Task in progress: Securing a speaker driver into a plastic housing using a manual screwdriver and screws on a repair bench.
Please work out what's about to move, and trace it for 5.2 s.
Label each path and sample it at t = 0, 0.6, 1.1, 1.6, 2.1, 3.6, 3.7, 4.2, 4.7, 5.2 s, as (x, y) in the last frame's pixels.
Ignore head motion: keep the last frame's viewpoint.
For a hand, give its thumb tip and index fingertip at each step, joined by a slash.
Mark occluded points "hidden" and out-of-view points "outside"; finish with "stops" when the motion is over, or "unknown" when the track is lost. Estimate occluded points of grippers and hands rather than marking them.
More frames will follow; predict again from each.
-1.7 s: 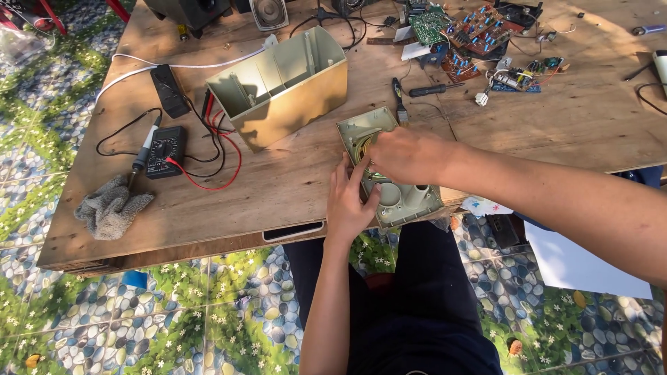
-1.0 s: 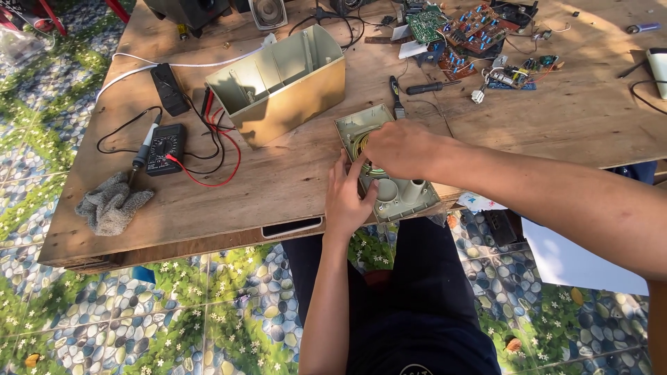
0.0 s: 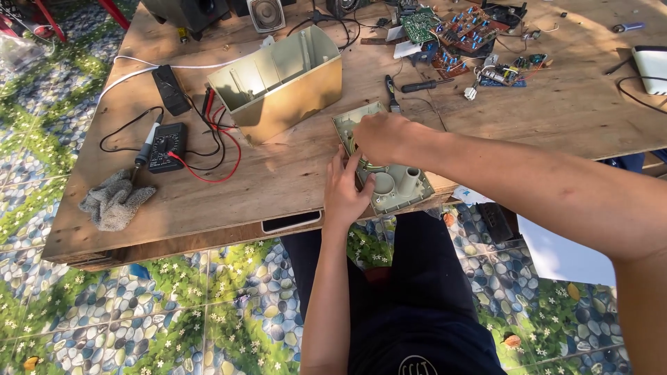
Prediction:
right hand: (371, 160)/(384, 149) (374, 157)/(374, 155) (363, 156)/(369, 157) (366, 155)/(377, 160) (367, 155)/(374, 157) (375, 163)/(384, 160) (370, 164)/(385, 160) (371, 154)/(375, 155) (369, 156)/(376, 157) (371, 158)/(383, 157)

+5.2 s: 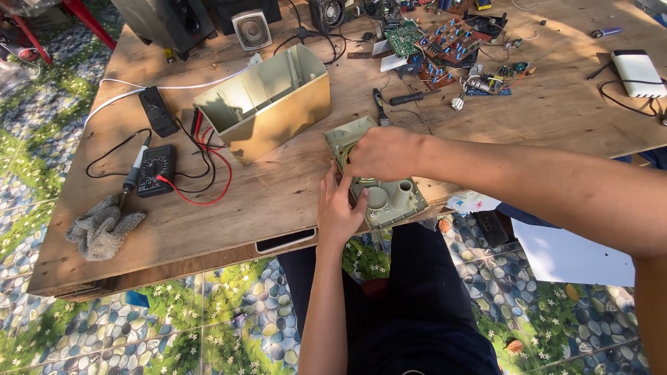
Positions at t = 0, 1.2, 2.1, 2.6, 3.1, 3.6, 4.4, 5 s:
right hand: (364, 174)/(376, 173) (361, 170)/(368, 167) (369, 178)/(380, 170) (355, 168)/(379, 167) (372, 156)/(381, 172) (361, 167)/(372, 165) (371, 177)/(384, 168) (357, 170)/(376, 165)

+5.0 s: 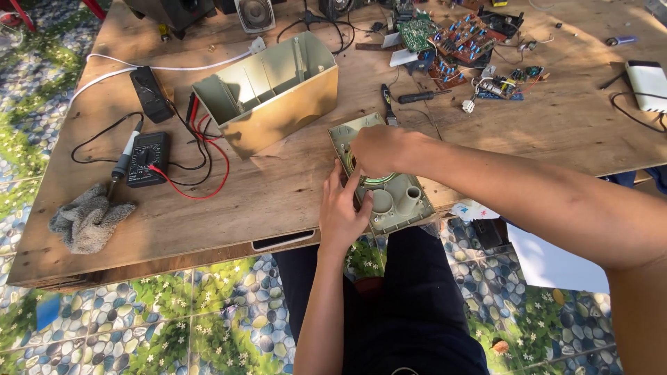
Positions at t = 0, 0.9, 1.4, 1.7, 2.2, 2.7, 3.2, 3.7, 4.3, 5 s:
clear-handled screwdriver: hidden hidden hidden hidden (376, 150) (373, 175) hidden hidden hidden hidden
left hand: (368, 196)/(363, 163) (366, 196)/(364, 167) (369, 196)/(365, 167) (372, 199)/(368, 170) (372, 181)/(369, 178) (372, 185)/(372, 181) (376, 186)/(345, 161) (386, 188)/(347, 161) (377, 184)/(340, 162) (376, 184)/(342, 161)
right hand: (362, 172)/(383, 168) (352, 179)/(366, 179) (362, 178)/(378, 180) (353, 185)/(380, 168) (356, 132)/(355, 130) (381, 170)/(388, 159) (373, 172)/(378, 170) (379, 185)/(385, 175) (373, 172)/(380, 167) (357, 175)/(369, 167)

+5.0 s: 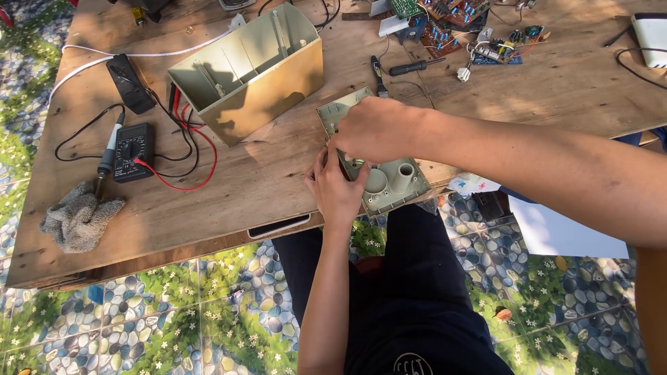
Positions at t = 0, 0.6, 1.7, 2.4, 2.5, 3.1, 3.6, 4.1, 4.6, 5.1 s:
right hand: (348, 155)/(360, 146) (372, 151)/(375, 146) (363, 156)/(377, 149) (367, 148)/(373, 132) (372, 148)/(385, 134) (342, 146)/(367, 143) (354, 152)/(370, 141) (362, 149)/(378, 144) (369, 151)/(382, 144) (364, 144)/(368, 144)

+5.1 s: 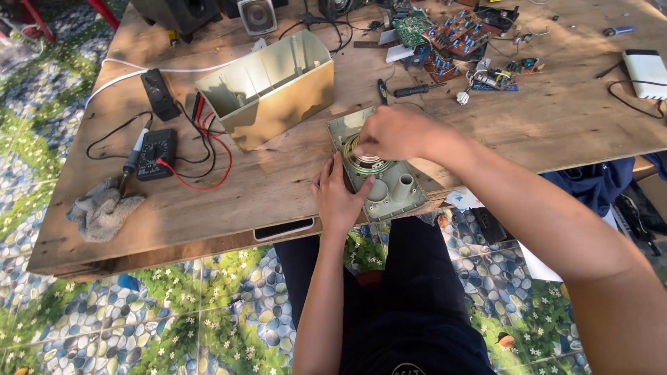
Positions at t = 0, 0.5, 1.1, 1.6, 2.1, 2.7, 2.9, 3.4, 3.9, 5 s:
clear-handled screwdriver: (360, 149) (427, 130) (427, 99) (427, 99) (427, 99) (427, 99) (427, 99) (427, 99) (423, 117) (425, 125)
grey-green plastic housing panel with speaker driver: (375, 167) (379, 165) (380, 156) (378, 150) (378, 152) (376, 152) (377, 153) (377, 153) stops
left hand: (373, 181)/(339, 155) (372, 179)/(352, 153) (375, 168)/(376, 127) (373, 157)/(376, 132) (373, 157)/(374, 133) (374, 162)/(374, 133) (374, 163)/(375, 133) (375, 162)/(375, 132) (373, 167)/(373, 136) (396, 189)/(373, 136)
right hand: (363, 154)/(367, 155) (433, 151)/(437, 132) (420, 152)/(419, 141) (388, 159)/(385, 154) (390, 161)/(388, 158) (384, 164)/(389, 159) (385, 165)/(391, 161) (401, 146)/(407, 149) (434, 147)/(433, 139) (432, 150)/(424, 138)

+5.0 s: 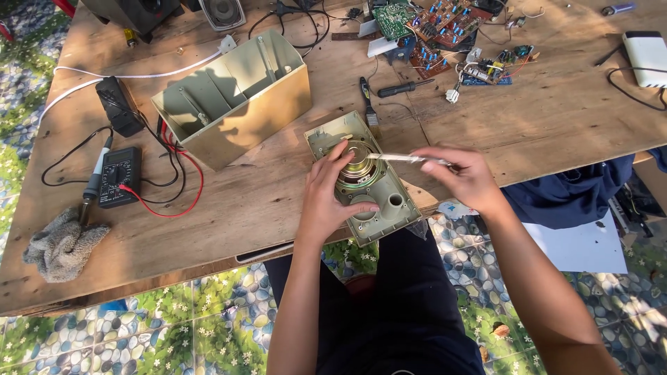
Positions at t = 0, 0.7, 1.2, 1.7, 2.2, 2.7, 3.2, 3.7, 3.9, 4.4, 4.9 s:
clear-handled screwdriver: (409, 158) (393, 172) (401, 150) (412, 175) (412, 182) (409, 192) (406, 190) (407, 189) (406, 189) (397, 195) (396, 194)
left hand: (382, 212)/(354, 154) (357, 178)/(355, 154) (335, 171)/(354, 154) (347, 176)/(355, 154) (342, 176)/(354, 153) stops
right hand: (420, 166)/(410, 154) (398, 174)/(385, 169) (408, 154)/(396, 142) (415, 178)/(412, 171) (411, 185)/(413, 181) (413, 197)/(414, 194) (410, 198)/(412, 198) (410, 194)/(411, 196) (412, 190)/(413, 195) (404, 205)/(403, 203) (400, 207)/(400, 201)

